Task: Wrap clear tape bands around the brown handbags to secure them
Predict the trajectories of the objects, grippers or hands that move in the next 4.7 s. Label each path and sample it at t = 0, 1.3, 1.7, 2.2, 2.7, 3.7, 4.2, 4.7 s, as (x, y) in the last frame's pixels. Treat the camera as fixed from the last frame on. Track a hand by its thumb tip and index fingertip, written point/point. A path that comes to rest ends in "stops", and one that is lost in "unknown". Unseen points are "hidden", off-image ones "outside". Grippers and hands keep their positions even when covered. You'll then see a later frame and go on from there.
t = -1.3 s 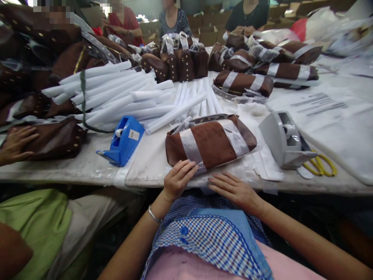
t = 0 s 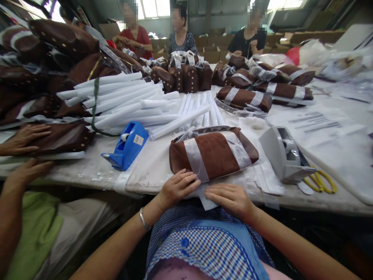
piece of clear tape: hidden hidden hidden hidden hidden (311, 177) (311, 184) (203, 175)
left hand: (192, 186)/(200, 182) (191, 187)/(198, 184) (192, 186)/(195, 185) (192, 185)/(201, 180) (189, 183)/(197, 172) (190, 181)/(198, 172) (189, 180)/(196, 170) (186, 181)/(192, 165)
right hand: (215, 200)/(205, 196) (207, 184)/(199, 182) (200, 169)/(198, 169) (197, 163)/(201, 161) (286, 164)/(290, 154) (325, 182)/(318, 183) (324, 196)/(313, 189) (213, 184)/(216, 182)

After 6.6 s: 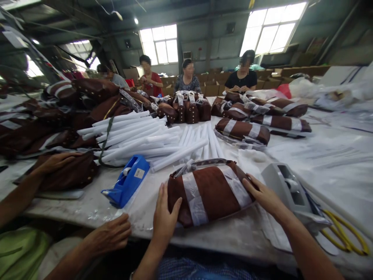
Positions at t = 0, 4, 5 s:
plain brown handbag: hidden (189, 138) (193, 199)
left hand: (179, 199)/(170, 183) (157, 102)/(162, 108) (167, 221)/(177, 210)
right hand: (243, 180)/(246, 173) (240, 167)/(215, 163) (224, 223)/(214, 211)

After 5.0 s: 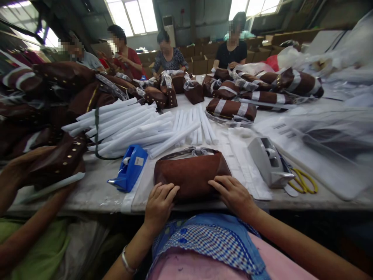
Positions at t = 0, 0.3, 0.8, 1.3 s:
left hand: (172, 195)/(178, 186) (175, 192)/(181, 193) (174, 190)/(187, 179) (179, 189)/(189, 184)
right hand: (218, 189)/(209, 182) (217, 188)/(211, 188) (220, 185)/(216, 187) (218, 185)/(217, 189)

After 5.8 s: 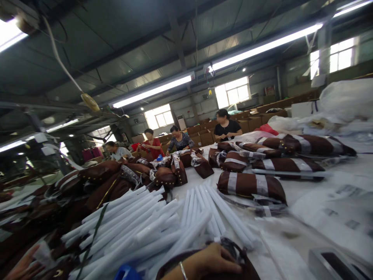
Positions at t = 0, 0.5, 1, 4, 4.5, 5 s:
plain brown handbag: (213, 266) outside outside (222, 270) (222, 270) outside
left hand: (242, 271)/(237, 265) (241, 268)/(233, 269) (233, 259)/(231, 270) unknown

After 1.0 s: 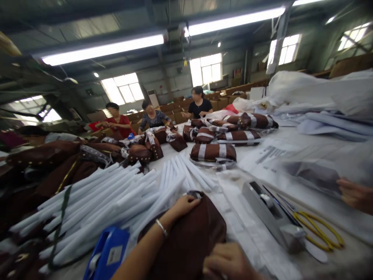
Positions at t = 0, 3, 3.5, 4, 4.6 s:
plain brown handbag: (185, 237) (193, 210) (193, 210) (178, 230) (179, 232)

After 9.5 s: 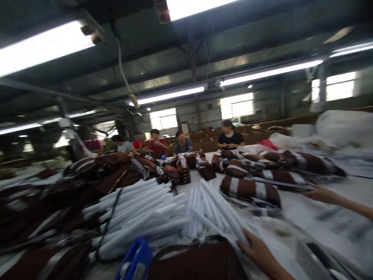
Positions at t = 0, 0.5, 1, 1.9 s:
plain brown handbag: hidden (195, 266) outside outside
rolled white paper tube: (220, 231) hidden hidden outside

